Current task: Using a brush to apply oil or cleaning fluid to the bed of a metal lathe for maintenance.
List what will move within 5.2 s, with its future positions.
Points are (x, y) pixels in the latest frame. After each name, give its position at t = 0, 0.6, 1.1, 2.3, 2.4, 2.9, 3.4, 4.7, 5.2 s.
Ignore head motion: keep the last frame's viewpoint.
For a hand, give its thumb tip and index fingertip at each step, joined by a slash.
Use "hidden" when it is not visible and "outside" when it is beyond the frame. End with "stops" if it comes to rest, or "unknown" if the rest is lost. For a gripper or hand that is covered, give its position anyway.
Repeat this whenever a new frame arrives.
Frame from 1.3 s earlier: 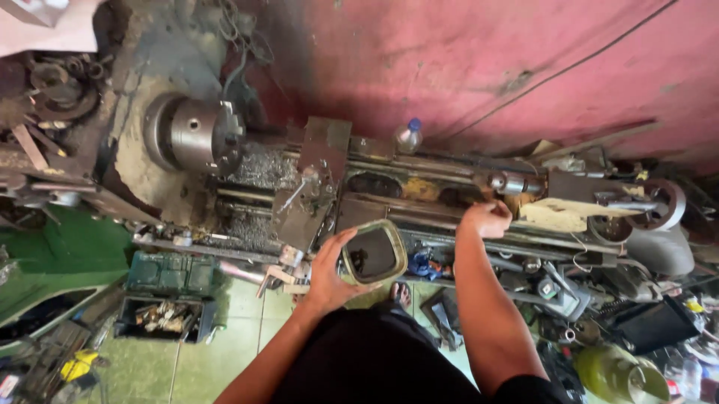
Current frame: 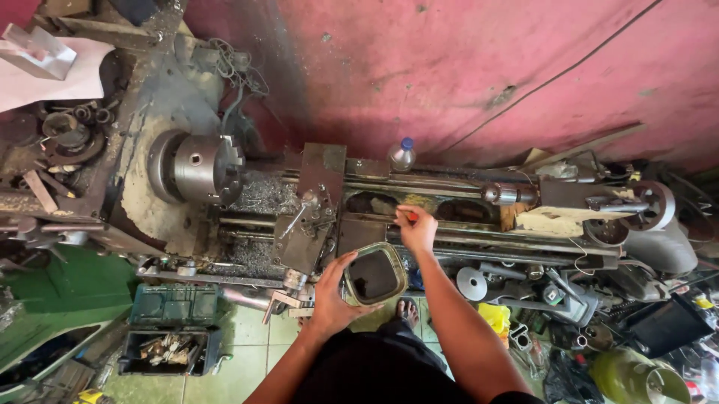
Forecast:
square plastic oil container: (374, 275) (360, 273) (353, 272) (359, 277) (361, 278) (356, 280) (361, 281) (359, 290) (349, 300)
small red-handled brush: (408, 214) (465, 218) (424, 205) (413, 221) (412, 218) (428, 222) (434, 213) (429, 218) (442, 211)
left hand: (380, 305)/(355, 254) (365, 304)/(341, 254) (361, 305)/(333, 256) (365, 306)/(341, 257) (367, 307)/(341, 257) (363, 310)/(337, 261) (365, 311)/(341, 261) (366, 321)/(340, 268) (357, 336)/(325, 275)
right hand: (396, 213)/(396, 208) (454, 213)/(460, 211) (416, 199)/(417, 198) (404, 221)/(403, 218) (401, 218)/(401, 215) (426, 218)/(425, 215) (424, 208)/(426, 208) (418, 217)/(418, 215) (439, 210)/(437, 205)

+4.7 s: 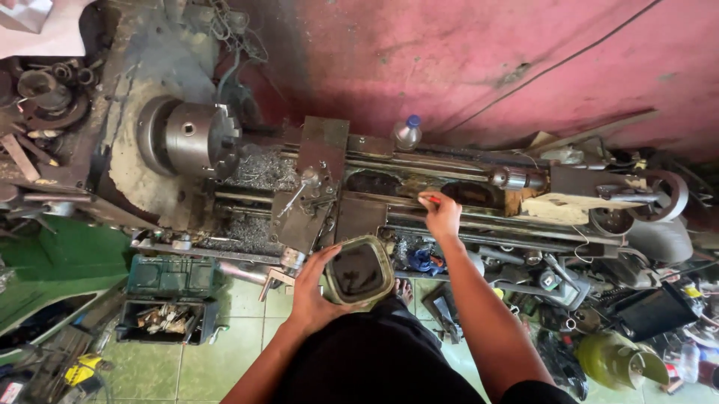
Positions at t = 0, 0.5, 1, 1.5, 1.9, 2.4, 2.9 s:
square plastic oil container: (358, 272) (348, 283) (334, 264) (362, 273) (373, 272) (383, 277) (388, 277)
small red-handled brush: (430, 199) (445, 192) (447, 186) (436, 183) (445, 178) (441, 182) (447, 177)
left hand: (365, 303)/(340, 249) (355, 319)/(324, 257) (347, 296)/(308, 245) (369, 308)/(338, 248) (381, 307)/(352, 248) (390, 311)/(359, 253) (396, 309)/(365, 252)
right hand: (420, 198)/(419, 195) (442, 191)/(440, 186) (434, 188)/(439, 178) (435, 183)/(433, 181) (435, 186)/(443, 174) (438, 185)/(438, 183) (454, 181)/(444, 174)

